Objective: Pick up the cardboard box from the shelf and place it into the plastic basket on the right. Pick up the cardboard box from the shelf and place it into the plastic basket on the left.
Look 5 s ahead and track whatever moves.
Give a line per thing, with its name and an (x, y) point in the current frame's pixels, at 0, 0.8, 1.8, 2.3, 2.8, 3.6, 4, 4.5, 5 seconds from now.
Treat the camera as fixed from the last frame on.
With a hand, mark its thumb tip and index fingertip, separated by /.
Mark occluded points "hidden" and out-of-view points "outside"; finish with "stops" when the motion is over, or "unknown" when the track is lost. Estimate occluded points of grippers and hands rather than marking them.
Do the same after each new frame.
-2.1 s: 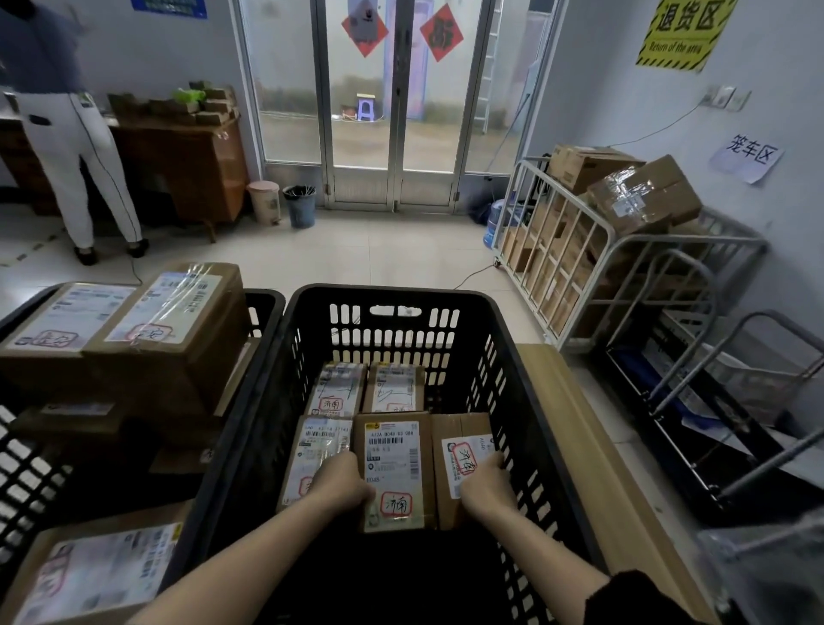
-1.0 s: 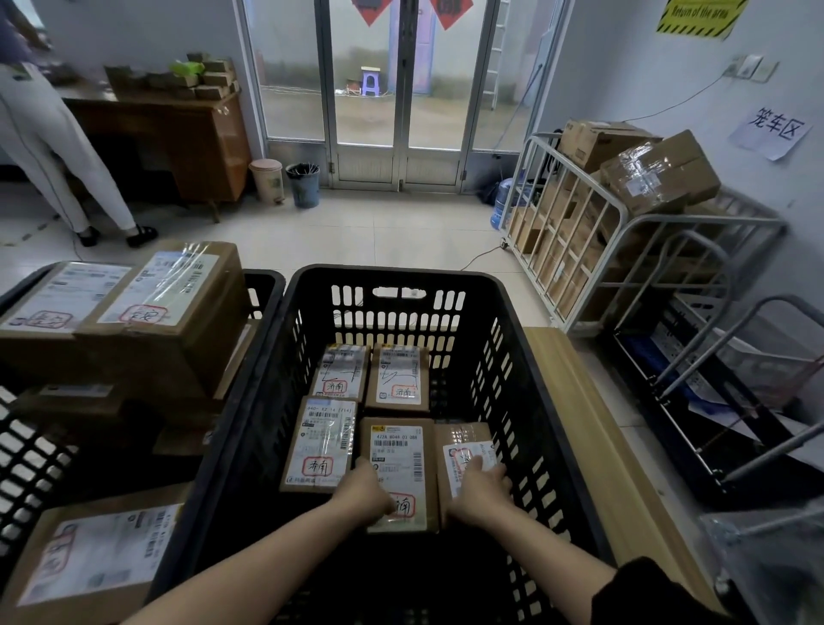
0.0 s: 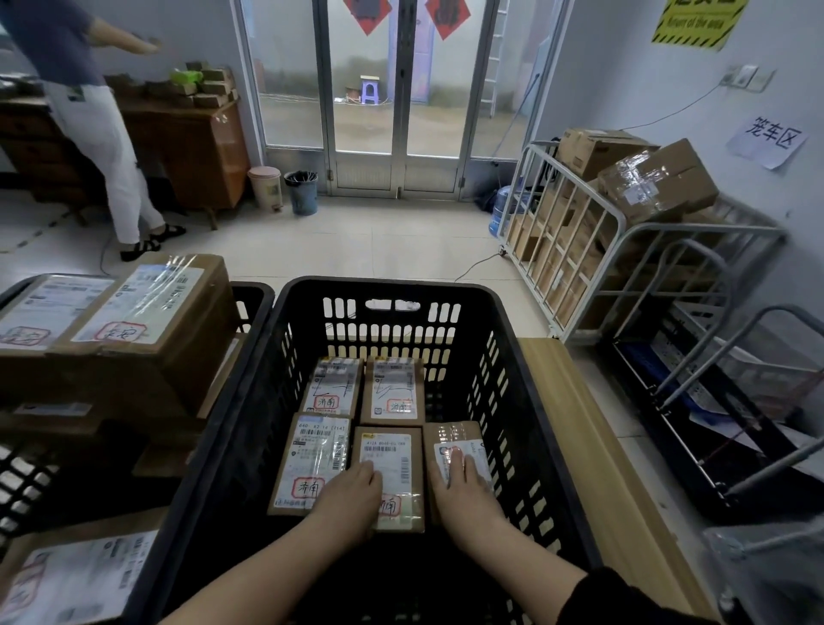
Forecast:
small cardboard box with short label: (457, 464) (456, 462) (448, 490) (448, 490) hidden hidden hidden hidden hidden
left hand: (374, 508)/(379, 468) (381, 519)/(379, 458) (399, 555)/(405, 449) outside unknown
right hand: (448, 499)/(434, 451) (438, 517)/(430, 448) (441, 533)/(482, 451) outside unknown

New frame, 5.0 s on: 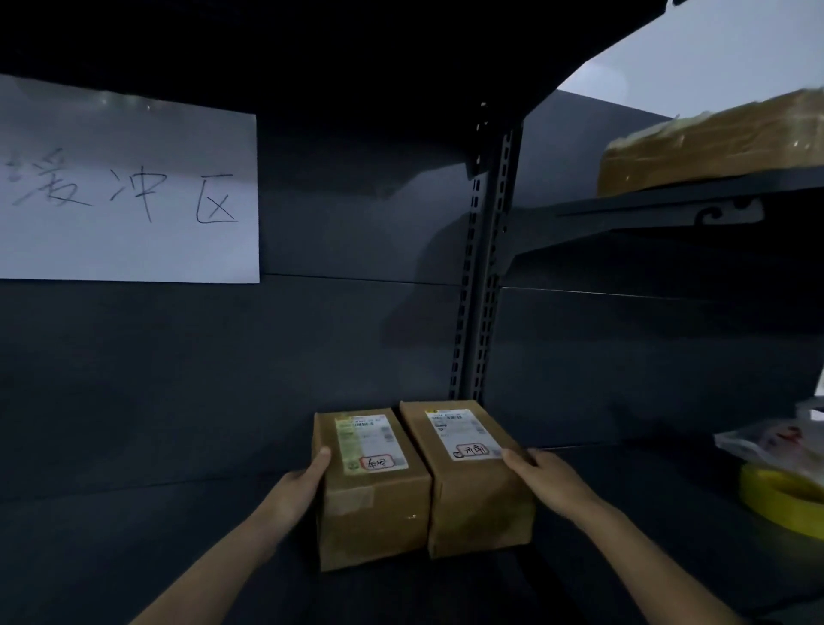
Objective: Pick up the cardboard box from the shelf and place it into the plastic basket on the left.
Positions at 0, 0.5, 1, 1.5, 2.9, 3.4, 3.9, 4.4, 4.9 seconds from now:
cardboard box with white label: (469, 474) (455, 439) (407, 446) (282, 465) hidden hidden hidden hidden hidden
cardboard box with yellowish taped label: (371, 483) (342, 449) (286, 466) (104, 519) hidden hidden hidden hidden hidden
left hand: (332, 451)/(349, 482) (328, 468)/(328, 440) (283, 520)/(262, 445) (76, 558)/(47, 503) unknown
right hand: (499, 448)/(505, 457) (481, 488)/(485, 446) (420, 508)/(418, 454) (292, 530)/(302, 468) unknown

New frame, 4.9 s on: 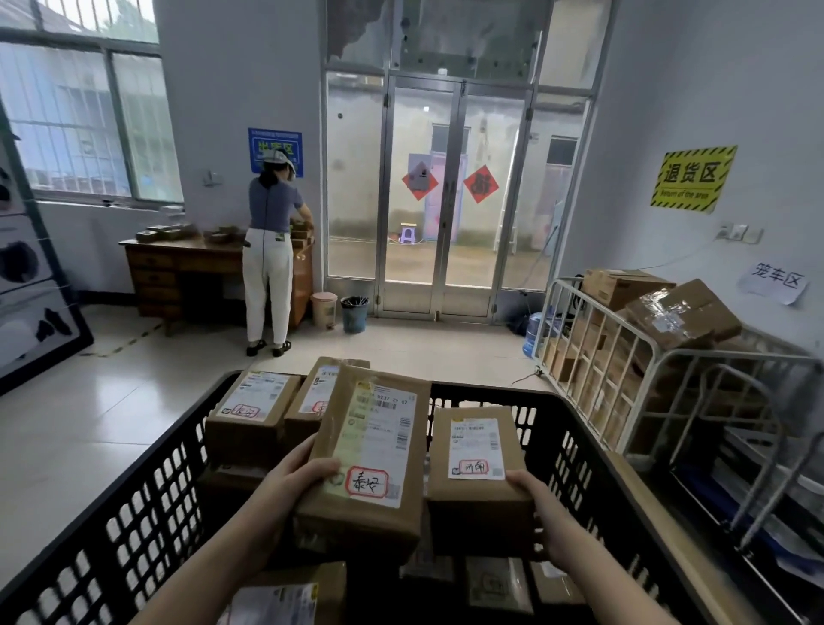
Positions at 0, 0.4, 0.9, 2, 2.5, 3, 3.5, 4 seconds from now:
cardboard box with white label: (479, 472) (453, 460) (445, 453) (450, 461) stops
cardboard box with yellowish taped label: (368, 459) (375, 453) (370, 460) (329, 467) (235, 491) (195, 573) (226, 550) (220, 547)
left hand: (343, 475)/(340, 426) (356, 479)/(339, 428) (351, 485)/(331, 436) (310, 493)/(290, 460) (212, 512)/(210, 484) (161, 591)/(166, 593) (196, 569)/(195, 554) (194, 575)/(203, 496)
right hand: (505, 477)/(501, 500) (468, 464)/(471, 477) (443, 470)/(452, 438) (402, 464)/(385, 446) (290, 495)/(282, 472) (228, 556)/(229, 556) (250, 553)/(248, 556) (231, 558)/(251, 496)

